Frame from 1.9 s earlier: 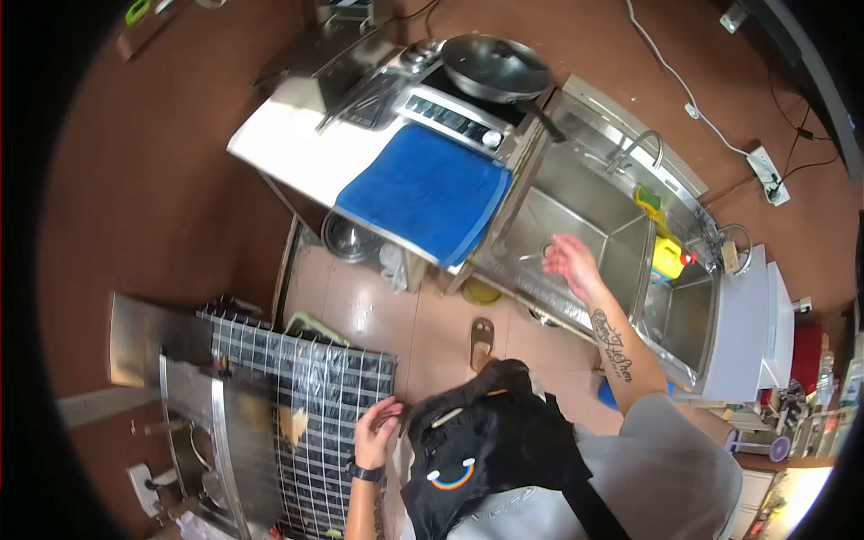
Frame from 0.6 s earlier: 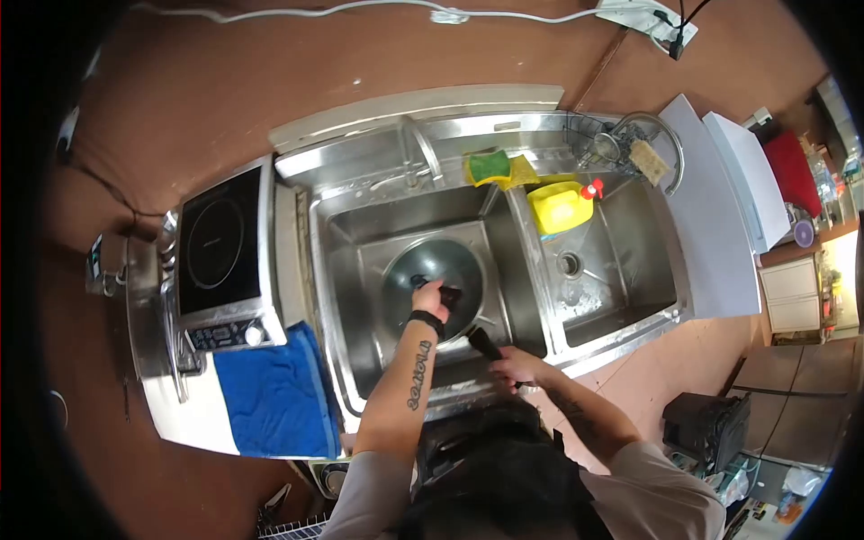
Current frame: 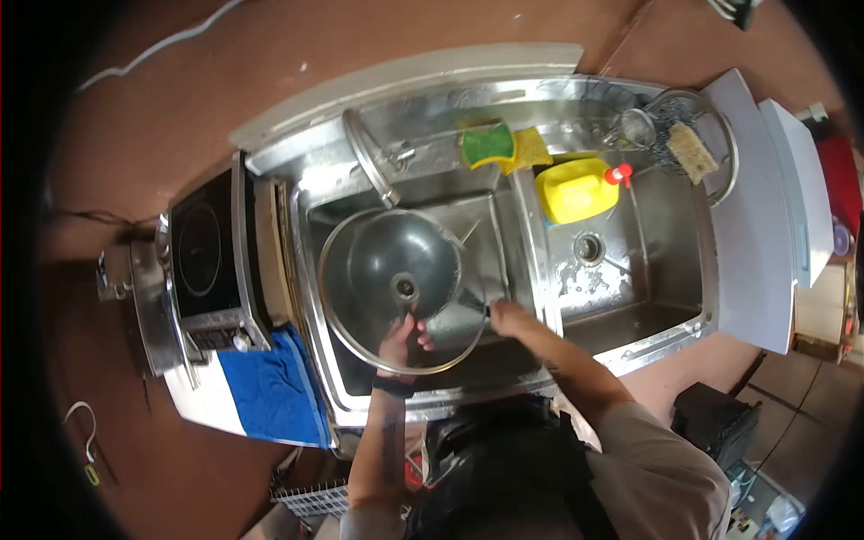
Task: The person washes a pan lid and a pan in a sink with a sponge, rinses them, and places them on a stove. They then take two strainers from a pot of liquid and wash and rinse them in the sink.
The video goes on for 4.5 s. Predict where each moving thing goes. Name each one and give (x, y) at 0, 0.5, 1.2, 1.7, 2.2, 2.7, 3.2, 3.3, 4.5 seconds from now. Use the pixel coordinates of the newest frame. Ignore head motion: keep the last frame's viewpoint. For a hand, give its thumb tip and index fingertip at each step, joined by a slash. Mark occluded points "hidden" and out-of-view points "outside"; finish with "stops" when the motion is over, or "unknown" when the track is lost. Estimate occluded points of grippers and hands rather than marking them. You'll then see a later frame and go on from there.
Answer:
glass pan lid with black handle: (402, 290) (407, 274) (416, 281) (375, 284) (387, 278) (389, 278) (409, 280) (400, 281) (389, 277)
yellow and green sponge: (487, 144) (487, 144) (458, 167) (422, 291) (406, 321) (392, 320) (415, 261) (430, 272) (405, 192)
left hand: (405, 316)/(416, 305) (416, 290)/(427, 290) (428, 303)/(434, 300) (392, 300)/(394, 295) (402, 301)/(400, 292) (414, 309)/(414, 306) (388, 306)/(369, 293) (388, 306)/(367, 292) (325, 305)/(359, 304)
right hand: (492, 313)/(495, 310) (420, 186)/(414, 169) (464, 183)/(463, 158) (433, 301)/(425, 272) (413, 322)/(398, 298) (401, 332)/(384, 309) (438, 234)/(411, 241) (446, 242)/(423, 248) (396, 204)/(401, 196)

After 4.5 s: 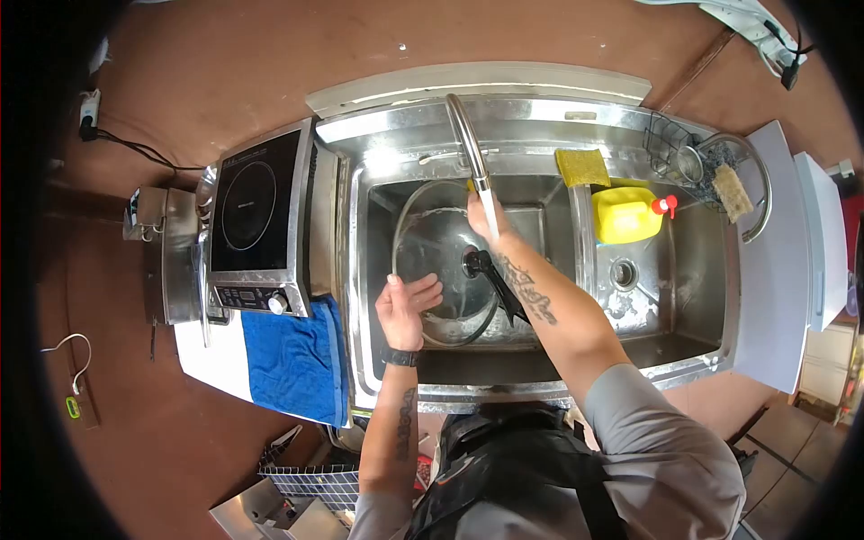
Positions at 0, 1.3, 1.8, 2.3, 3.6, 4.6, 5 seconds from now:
glass pan lid with black handle: (450, 263) (413, 321) (416, 329) (425, 356) (338, 310) (344, 322) (341, 326)
yellow and green sponge: (473, 188) (659, 236) (663, 224) (583, 264) hidden (321, 356) (407, 267)
left hand: (389, 276)/(420, 283) (376, 360)/(381, 360) (385, 365)/(388, 364) (392, 369)/(388, 351) (295, 344)/(310, 331) (293, 343)/(309, 326) (270, 365)/(291, 349)
right hand: (464, 197)/(467, 190) (674, 232)/(661, 223) (673, 201)/(659, 203) (590, 243)/(582, 250) (422, 294)/(425, 265) (340, 371)/(318, 337) (414, 281)/(395, 253)

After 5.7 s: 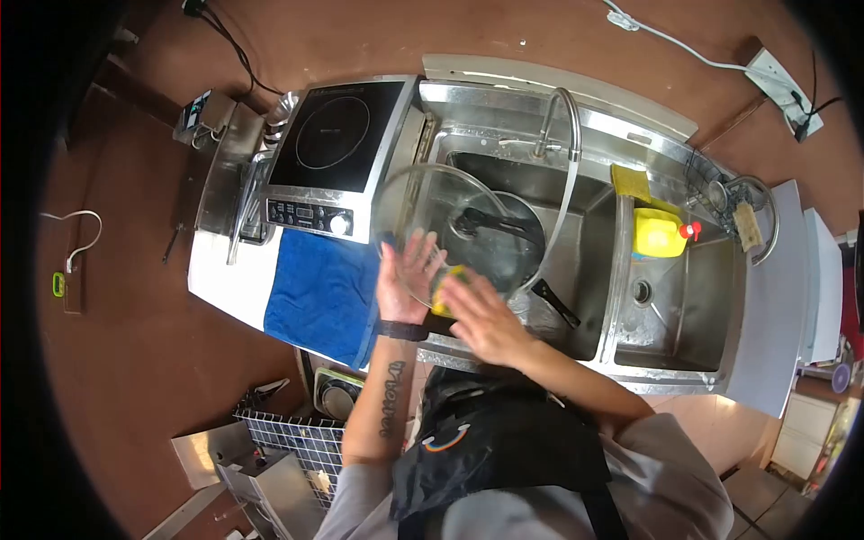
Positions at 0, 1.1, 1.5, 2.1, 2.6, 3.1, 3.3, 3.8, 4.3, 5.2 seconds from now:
glass pan lid with black handle: (448, 239) (436, 249) (447, 248) (470, 235) (426, 230) (424, 233) (442, 226) (433, 235) (411, 228) (433, 204)
yellow and green sponge: (448, 290) (468, 223) (483, 264) (472, 133) (475, 219) (463, 176) (464, 172) (466, 159) (470, 143) (512, 209)
left hand: (379, 246)/(413, 231) (399, 246)/(416, 233) (401, 230)/(419, 224) (397, 235)/(404, 235) (355, 249)/(366, 244) (360, 254)/(368, 250) (367, 246)/(377, 242) (349, 244)/(361, 239) (315, 243)/(322, 238) (351, 220)/(364, 216)
right hand: (454, 325)/(446, 289) (475, 245)/(475, 220) (499, 293)/(491, 258) (475, 145)/(476, 120) (491, 242)/(482, 212) (471, 198)/(473, 159) (373, 200)/(352, 171) (405, 175)/(372, 151) (464, 115)/(456, 129) (516, 218)/(508, 206)

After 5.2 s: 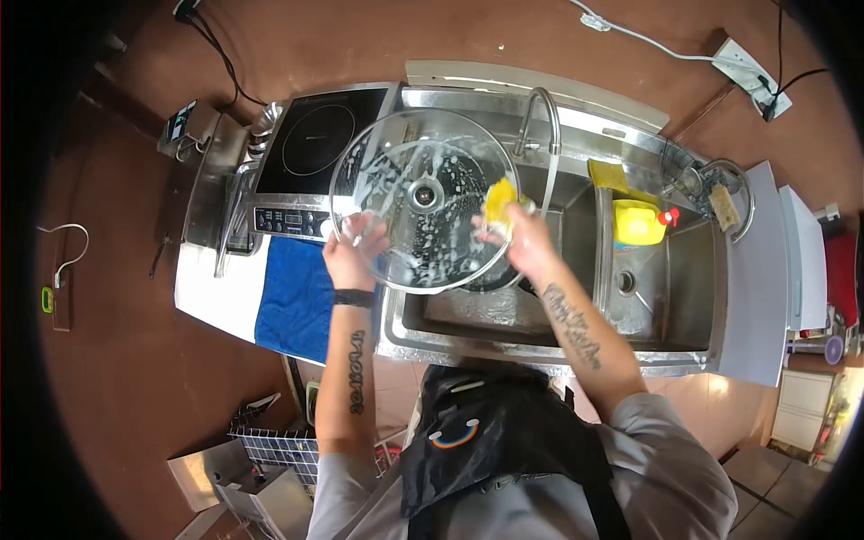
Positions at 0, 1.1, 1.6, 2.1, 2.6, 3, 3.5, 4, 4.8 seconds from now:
glass pan lid with black handle: (424, 200) (430, 239) (438, 258) (566, 280) (660, 307) (645, 307) (632, 306) (639, 296) (639, 296)
steel frying pan with black handle: (479, 243) (479, 243) (479, 243) (479, 243) (479, 243) (479, 243) (486, 236) (484, 257) (414, 249)
yellow and green sponge: (499, 201) (375, 190) (381, 231) (636, 291) (708, 325) (690, 316) (677, 315) (654, 234) (672, 232)
left hand: (345, 219)/(356, 215) (367, 275)/(369, 264) (380, 287)/(383, 276) (505, 277)/(512, 271) (636, 273)/(634, 272) (545, 253)/(545, 257) (546, 275)/(546, 280) (507, 318)/(502, 325) (464, 377)/(439, 358)
right hand: (503, 209)/(495, 200) (378, 205)/(380, 169) (399, 241)/(386, 208) (627, 299)/(654, 280) (699, 327)/(700, 322) (685, 318)/(685, 314) (670, 318)/(674, 317) (650, 246)/(659, 227) (678, 213)/(668, 214)

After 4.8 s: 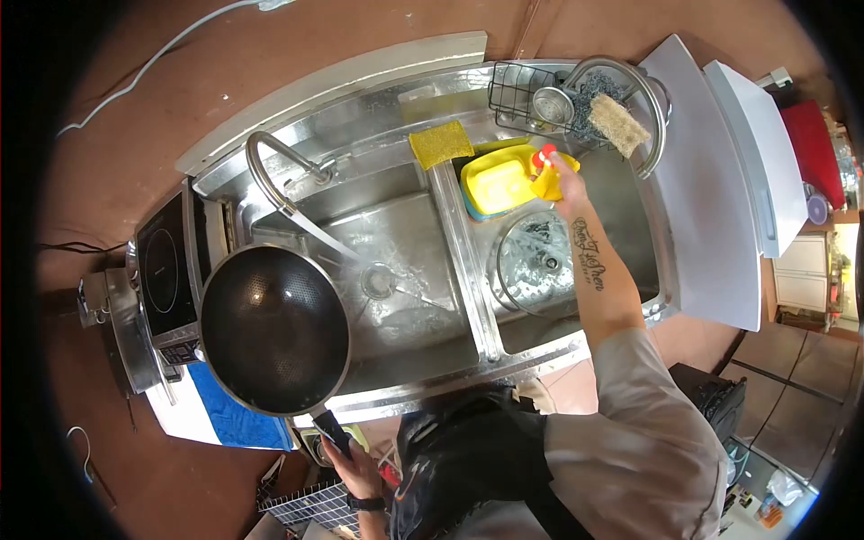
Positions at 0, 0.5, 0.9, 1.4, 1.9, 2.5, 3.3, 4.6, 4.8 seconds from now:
steel frying pan with black handle: (274, 329) (279, 342) (314, 325) (318, 349) (308, 329) (300, 316) (282, 345) (325, 304) (333, 302)
yellow and green sponge: (553, 180) (541, 193) (395, 252) (347, 318) (292, 372) (248, 358) (280, 358) (347, 298) (333, 353)
left hand: (351, 445)/(326, 434) (361, 457)/(332, 443) (349, 455)/(335, 431) (338, 464)/(328, 438) (320, 439)/(311, 414) (310, 429)/(299, 406) (313, 469)/(291, 443) (332, 423)/(315, 394) (336, 419)/(314, 390)
right hand: (554, 152)/(544, 156) (538, 197)/(534, 181) (387, 250)/(387, 233) (353, 327)/(353, 318) (296, 367)/(299, 355) (266, 354)/(262, 339) (325, 163)/(326, 157) (379, 308)/(361, 280) (364, 354)/(355, 335)

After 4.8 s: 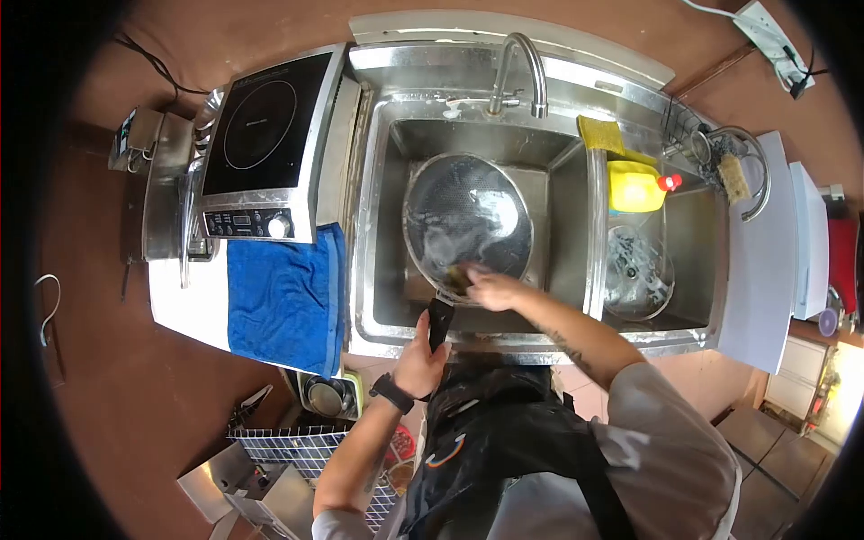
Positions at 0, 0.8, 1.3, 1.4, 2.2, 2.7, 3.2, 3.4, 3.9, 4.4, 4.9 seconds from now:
steel frying pan with black handle: (468, 227) (477, 227) (523, 245) (523, 248) (470, 200) (496, 235) (503, 248) (514, 249) (511, 242) (510, 252) (488, 227)
yellow and green sponge: (458, 277) (453, 243) (449, 215) (457, 209) (500, 286) (536, 268) (508, 261) (516, 251) (539, 220) (507, 189) (545, 184)
left hand: (445, 347)/(423, 310) (456, 342)/(436, 311) (474, 366)/(457, 322) (471, 374)/(452, 331) (473, 325)/(443, 285) (484, 354)/(462, 312) (477, 367)/(467, 322) (482, 352)/(473, 314) (473, 312)/(473, 325) (468, 343)/(458, 324) (453, 352)/(445, 328)
right hand: (473, 292)/(464, 271) (473, 287)/(467, 282) (437, 228)/(430, 217) (447, 211)/(448, 208) (487, 278)/(481, 273) (542, 276)/(540, 267) (508, 266)/(495, 254) (464, 279)/(458, 272) (542, 220)/(544, 200) (494, 203)/(489, 200) (535, 187)/(518, 193)

